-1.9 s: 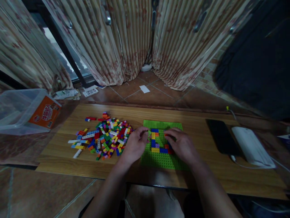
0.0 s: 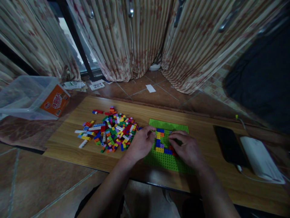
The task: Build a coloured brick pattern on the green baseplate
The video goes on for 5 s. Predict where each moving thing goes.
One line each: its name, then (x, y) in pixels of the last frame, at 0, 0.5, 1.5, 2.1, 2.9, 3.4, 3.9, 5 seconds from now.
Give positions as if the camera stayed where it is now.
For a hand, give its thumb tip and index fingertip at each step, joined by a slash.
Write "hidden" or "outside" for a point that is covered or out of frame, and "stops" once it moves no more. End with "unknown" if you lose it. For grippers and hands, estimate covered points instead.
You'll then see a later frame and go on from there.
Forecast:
lime green brick: hidden hidden hidden hidden hidden (154, 134) (161, 134) hidden
left hand: (154, 133)/(157, 131) (155, 133)/(158, 131) (155, 134)/(158, 132) (155, 134)/(158, 133) (155, 135)/(158, 134) (156, 137)/(159, 133) (160, 138)/(164, 133) (160, 134)/(162, 135)
right hand: (170, 139)/(167, 139) (171, 140)/(167, 138) (170, 138)/(167, 137) (173, 136)/(172, 134) (173, 135)/(172, 134) (173, 134)/(171, 136) (175, 135)/(171, 133) (167, 136)/(165, 135)

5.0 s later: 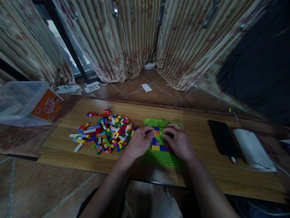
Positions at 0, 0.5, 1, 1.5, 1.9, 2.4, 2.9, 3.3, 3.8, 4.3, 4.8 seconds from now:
lime green brick: hidden hidden hidden (163, 133) (159, 137) (157, 138) (158, 138) (157, 137) (159, 137) (164, 139) (162, 143)
left hand: (155, 132)/(157, 133) (153, 133)/(156, 133) (152, 133)/(156, 133) (152, 133)/(155, 132) (151, 135)/(154, 134) stops
right hand: (162, 134)/(161, 133) (164, 133)/(164, 130) (163, 134)/(162, 133) (165, 135)/(164, 133) (161, 139)/(160, 138) (158, 137)/(158, 139) (160, 138)/(157, 135) (158, 139)/(156, 137) (164, 139)/(159, 136) (167, 141)/(165, 137) (164, 145)/(160, 141)

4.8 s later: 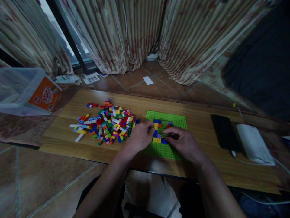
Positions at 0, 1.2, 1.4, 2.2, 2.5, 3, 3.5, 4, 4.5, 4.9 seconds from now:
long orange brick: (83, 118) (83, 118) (83, 118) (83, 118) (83, 118) hidden hidden hidden (95, 110) (120, 116)
left hand: (153, 129)/(156, 128) (161, 135)/(163, 138) (160, 136)/(163, 139) (161, 138)/(163, 140) (160, 134)/(161, 137) (96, 113)/(100, 109) (83, 121)/(84, 118) (86, 119)/(87, 116) (95, 113)/(98, 110) (113, 112)/(112, 110)
right hand: (165, 137)/(162, 134) (168, 136)/(165, 137) stops

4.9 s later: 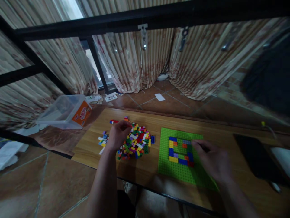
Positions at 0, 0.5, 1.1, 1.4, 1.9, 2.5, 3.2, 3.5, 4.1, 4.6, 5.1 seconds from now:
long orange brick: (139, 132) (175, 142) (157, 135) (143, 132) hidden hidden hidden hidden hidden hidden hidden
blue brick: (153, 139) (153, 139) (153, 139) (153, 139) (153, 139) (155, 139) (180, 145) (186, 144) (178, 150) stops
left hand: (133, 129)/(132, 127) (176, 145)/(178, 142) (158, 137)/(160, 137) (143, 135)/(145, 134) (138, 144)/(147, 138) (155, 141)/(160, 139) (183, 144)/(182, 143) (172, 139)/(173, 138) (170, 144)/(172, 141) (171, 145)/(172, 142) (171, 145)/(173, 144)
right hand: (193, 143)/(191, 145) (192, 143)/(189, 141) (186, 147)/(182, 147) (181, 148)/(178, 148) (177, 147)/(174, 147) (185, 146)/(181, 146) (183, 149)/(179, 145) (188, 146)/(185, 144) (183, 150)/(180, 149) stops

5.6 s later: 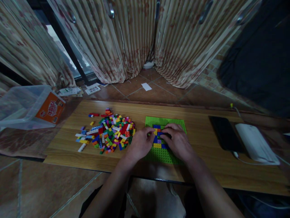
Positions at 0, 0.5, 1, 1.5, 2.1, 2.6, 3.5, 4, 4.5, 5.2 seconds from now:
left hand: (153, 135)/(157, 132) (155, 141)/(159, 135) (155, 141)/(158, 136) (153, 136)/(157, 132) (168, 145)/(166, 135) (172, 146)/(167, 135) (128, 124)/(132, 118) (77, 120)/(79, 116) (61, 124)/(61, 121) (84, 119)/(89, 120)
right hand: (161, 135)/(160, 134) (161, 133)/(159, 135) (161, 133)/(160, 133) (172, 126)/(169, 128) (171, 127)/(170, 129) (169, 128)/(168, 129) (157, 127)/(157, 128) (127, 140)/(126, 134) (108, 146)/(106, 140) (114, 134)/(115, 131)

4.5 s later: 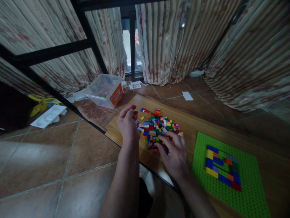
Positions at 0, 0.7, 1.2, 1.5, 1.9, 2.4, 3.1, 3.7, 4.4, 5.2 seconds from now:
lime green brick: hidden (169, 133) (185, 131) (190, 133) (196, 137) (192, 136) (235, 141) (224, 161) (217, 158) hidden
small white brick: hidden hidden (179, 132) (187, 134) (187, 135) (187, 136) (179, 135) (182, 142) hidden hidden
small purple brick: hidden hidden hidden hidden (196, 141) hidden hidden (196, 148) (196, 148) hidden
left hand: (135, 110)/(134, 107) (153, 113)/(155, 114) (190, 136)/(188, 139) (193, 139)/(191, 141) (194, 138)/(190, 143) (197, 142)/(193, 144) (188, 139)/(186, 141) (184, 143)/(188, 142) (188, 143)/(187, 139) (212, 159)/(214, 160)
right hand: (159, 144)/(158, 137) (172, 136)/(171, 132) (188, 134)/(187, 130) (191, 136)/(188, 133) (206, 138)/(196, 140) (201, 136)/(191, 139) (241, 142)/(235, 142) (226, 161)/(222, 161) (219, 160)/(214, 160) (221, 159)/(214, 159)

